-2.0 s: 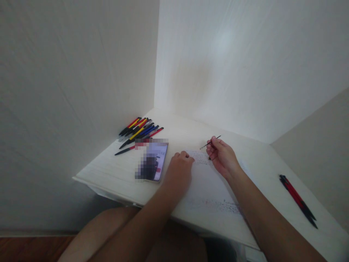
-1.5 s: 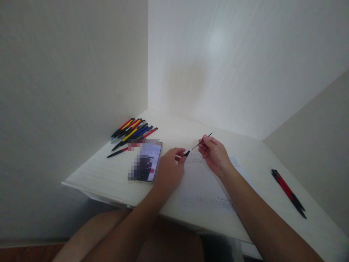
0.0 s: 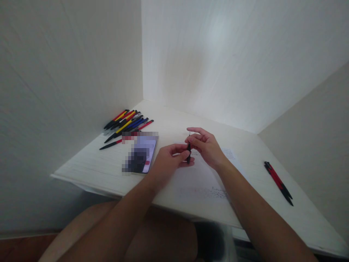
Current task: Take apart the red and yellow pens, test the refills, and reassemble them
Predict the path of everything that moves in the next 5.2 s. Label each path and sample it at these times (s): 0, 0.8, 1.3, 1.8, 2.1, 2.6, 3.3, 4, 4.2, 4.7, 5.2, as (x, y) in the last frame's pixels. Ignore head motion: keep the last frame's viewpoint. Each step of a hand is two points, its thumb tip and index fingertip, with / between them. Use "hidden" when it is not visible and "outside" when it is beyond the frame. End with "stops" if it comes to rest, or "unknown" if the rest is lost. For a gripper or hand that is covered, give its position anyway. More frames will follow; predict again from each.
thin black ink refill: (189, 141) (189, 141) (183, 137) (184, 137) (185, 140) (175, 139) (176, 139) (178, 140) (178, 140) (179, 142) (183, 142)
black pen tip and grip section: (189, 154) (189, 155) (180, 146) (181, 147) (180, 149) (174, 150) (174, 150) (175, 149) (174, 150) (175, 148) hidden
left hand: (191, 152)/(190, 148) (190, 153)/(190, 149) (184, 149)/(184, 147) (182, 150)/(183, 147) (181, 152)/(183, 150) (184, 152)/(178, 153) (180, 156)/(177, 155) (177, 158)/(177, 155) stops
right hand: (189, 139)/(187, 130) (188, 139)/(187, 132) (194, 167)/(191, 165) (194, 167)/(192, 169) (195, 167)/(193, 169) (191, 165)/(192, 168) (188, 164)/(187, 164) (186, 164)/(185, 165) (185, 164)/(184, 165) (185, 162)/(183, 160) (184, 161)/(183, 159)

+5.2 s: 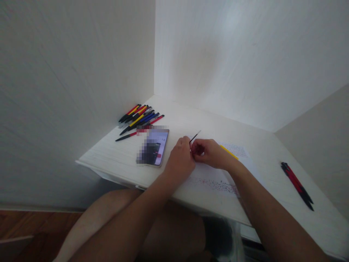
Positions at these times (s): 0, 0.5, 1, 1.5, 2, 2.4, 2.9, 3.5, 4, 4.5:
thin black ink refill: (194, 138) (197, 139) (201, 145) (203, 146) (200, 142) (192, 136) (188, 136) stops
left hand: (187, 153)/(190, 150) (188, 153)/(192, 151) (189, 153)/(195, 153) (191, 153)/(196, 152) (193, 150)/(195, 154) stops
right hand: (195, 156)/(193, 155) (197, 155)/(195, 154) (196, 156)/(193, 153) (196, 154)/(195, 149) (196, 150)/(197, 146) (195, 152)/(196, 146) (198, 152)/(199, 146) (198, 148)/(199, 145) (199, 146)/(200, 142) (199, 146)/(200, 142)

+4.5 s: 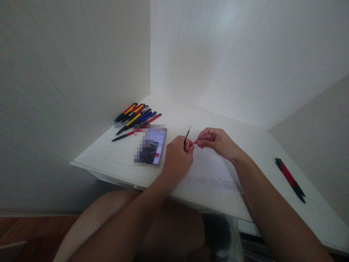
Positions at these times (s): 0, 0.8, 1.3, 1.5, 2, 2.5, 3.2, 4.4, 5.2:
thin black ink refill: (187, 135) (186, 134) (186, 134) (186, 134) (186, 135) (185, 134) (187, 135) (180, 133) (179, 133)
yellow pen barrel: hidden hidden hidden hidden hidden hidden (227, 151) (205, 135) (205, 134)
right hand: (198, 145)/(199, 140) (197, 143)/(200, 138) (198, 144)/(199, 134) (198, 144)/(198, 134) (196, 147)/(197, 136) (199, 144)/(198, 135) (212, 131)/(211, 130) (204, 137)/(200, 135) (204, 137)/(198, 134)

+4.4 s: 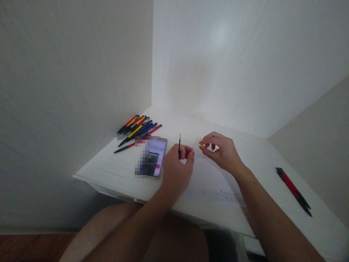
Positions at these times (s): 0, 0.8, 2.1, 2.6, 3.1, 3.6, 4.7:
thin black ink refill: (179, 144) (178, 145) (180, 147) (182, 146) (176, 147) (182, 143) (192, 144)
left hand: (190, 152)/(185, 159) (191, 153)/(188, 158) (191, 153)/(187, 159) (191, 154)/(187, 160) (194, 150)/(185, 159) (195, 152)/(184, 160) (185, 150)/(190, 146)
right hand: (203, 148)/(199, 146) (202, 147)/(196, 145) (205, 139)/(202, 137) (202, 141)/(199, 139) (197, 150)/(194, 152) (191, 166)/(188, 170) (200, 141)/(197, 148)

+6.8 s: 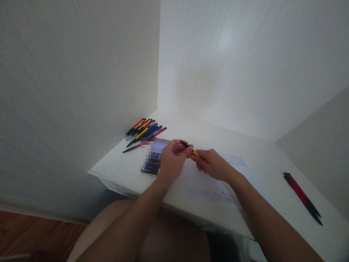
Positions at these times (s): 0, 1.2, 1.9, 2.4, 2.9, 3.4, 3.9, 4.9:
black pen tip and grip section: (185, 145) (194, 150) (190, 147) (191, 146) (190, 147) (191, 147) (188, 144) (183, 144)
yellow pen barrel: (197, 154) (201, 157) (198, 152) (202, 160) (203, 160) (203, 159) (197, 151) (195, 150)
left hand: (194, 148)/(190, 147) (192, 144)/(197, 147) (186, 141)/(191, 145) (188, 140)/(195, 146) (188, 140)/(191, 140) (189, 141)/(187, 141) (185, 138)/(184, 140) (180, 138)/(179, 140)
right hand: (192, 156)/(198, 167) (191, 159)/(191, 163) (195, 154)/(195, 148) (196, 152)/(196, 148) (195, 155)/(197, 152) (193, 157)/(196, 153) stops

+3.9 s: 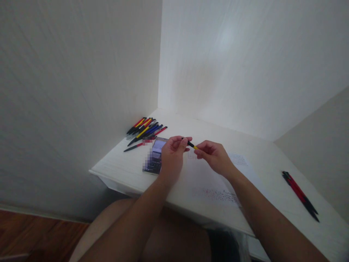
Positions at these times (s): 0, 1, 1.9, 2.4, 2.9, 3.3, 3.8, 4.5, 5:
black pen tip and grip section: (190, 143) (185, 143) (191, 148) (199, 153) (212, 168) (212, 165) (193, 151) (167, 147) (169, 146)
yellow pen barrel: (198, 151) (197, 150) (199, 159) (210, 179) (219, 201) (219, 197) (208, 173) (188, 147) (189, 146)
black pen top with clip: hidden hidden hidden (213, 154) (211, 152) (209, 149) (206, 144) (199, 144) (202, 145)
left hand: (187, 138)/(186, 139) (183, 137)/(181, 139) (191, 140)/(190, 143) (208, 155)/(207, 160) (220, 173)/(218, 180) (221, 168)/(220, 174) (202, 150)/(201, 156) (180, 139)/(176, 144) (184, 139)/(181, 143)
right hand: (194, 151)/(196, 151) (193, 151)/(195, 152) (196, 156)/(195, 164) (210, 149)/(209, 150) (212, 152)/(208, 152) (209, 147)/(205, 146) (208, 143)/(210, 142) (203, 145)/(205, 144) (205, 146)/(208, 145)

